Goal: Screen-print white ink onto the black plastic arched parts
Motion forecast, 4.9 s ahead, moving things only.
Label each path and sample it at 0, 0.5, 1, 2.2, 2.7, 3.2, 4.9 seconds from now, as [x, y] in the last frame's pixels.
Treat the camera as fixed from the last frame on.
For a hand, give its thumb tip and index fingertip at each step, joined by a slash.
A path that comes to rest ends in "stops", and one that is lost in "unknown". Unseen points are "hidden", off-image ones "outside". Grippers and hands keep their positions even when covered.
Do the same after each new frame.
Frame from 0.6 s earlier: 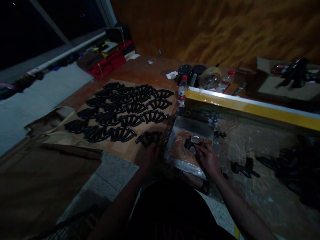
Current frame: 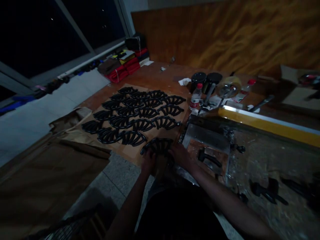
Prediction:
aluminium screen-printing frame: [265, 125] [265, 125] [265, 125] [308, 149] [214, 163] [214, 162] [290, 136]
small ink squeegee: hidden hidden hidden hidden [223, 138] [212, 159] hidden
bunch of black arched parts: [158, 146] [164, 134] [163, 133] [169, 138] stops
left hand: [154, 154]/[152, 152] [159, 141]/[159, 140] [159, 139]/[158, 139] [201, 111]/[206, 116] [186, 152]/[186, 144] [187, 152]/[186, 146] unknown
right hand: [169, 151]/[169, 152] [166, 138]/[171, 142] [166, 141]/[168, 142] [224, 162]/[217, 158] [218, 141]/[218, 132] [213, 165]/[207, 163] [271, 197]/[261, 187]

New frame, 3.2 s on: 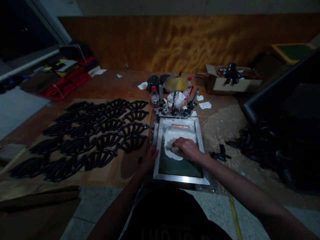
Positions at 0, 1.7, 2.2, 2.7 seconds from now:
aluminium screen-printing frame: [180, 149] [214, 112] [214, 112] [186, 149]
small ink squeegee: [175, 148] hidden hidden [175, 124]
black plastic arched part: hidden [222, 151] [174, 148] hidden
right hand: [179, 152]/[175, 152] [223, 157]/[217, 153] [178, 151]/[173, 148] [204, 127]/[201, 122]

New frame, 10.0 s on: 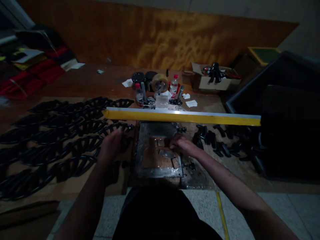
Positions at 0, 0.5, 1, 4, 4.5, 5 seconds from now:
aluminium screen-printing frame: [181, 117] [194, 115] [176, 146] [192, 107] [192, 107] [179, 144]
black plastic arched part: [170, 143] [155, 144] hidden hidden hidden hidden
black plastic arched part: hidden hidden hidden [204, 142] [160, 149] hidden
bunch of black arched parts: hidden hidden [97, 174] hidden [110, 175] [110, 175]
left hand: [121, 129]/[124, 138] [129, 107]/[134, 111] [134, 139]/[141, 139] unknown
right hand: [171, 146]/[171, 149] [155, 152]/[151, 143] [187, 131]/[184, 128] [200, 142]/[203, 139] [168, 153]/[161, 147] [193, 126]/[190, 122]

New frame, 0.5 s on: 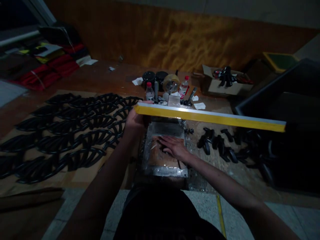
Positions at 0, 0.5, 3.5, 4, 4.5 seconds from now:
aluminium screen-printing frame: [205, 117] [183, 147] [201, 109] [201, 109] [185, 145]
black plastic arched part: hidden hidden [210, 145] [167, 148] hidden
bunch of black arched parts: hidden [110, 166] hidden [119, 168] [119, 168]
left hand: [147, 105]/[150, 109] [146, 136]/[151, 137] unknown
right hand: [163, 151]/[159, 141] [195, 132]/[192, 130] [206, 145]/[210, 142] [174, 153]/[168, 146] [202, 128]/[199, 124]

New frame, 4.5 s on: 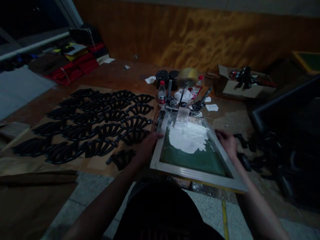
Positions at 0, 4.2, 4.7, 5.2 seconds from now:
left hand: [156, 133]/[163, 135] [103, 168]/[104, 178] [101, 167]/[100, 175] [101, 167]/[98, 174]
right hand: [214, 130]/[211, 126] [141, 144]/[142, 145] [134, 155]/[134, 153] [133, 164]/[134, 159]

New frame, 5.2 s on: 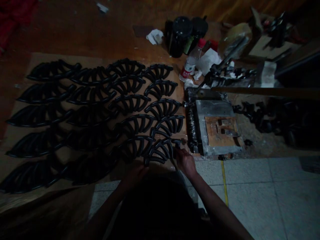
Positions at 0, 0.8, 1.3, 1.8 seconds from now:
right hand: [178, 155]/[174, 149] [175, 156]/[172, 150] [177, 155]/[173, 149] [187, 136]/[184, 135]

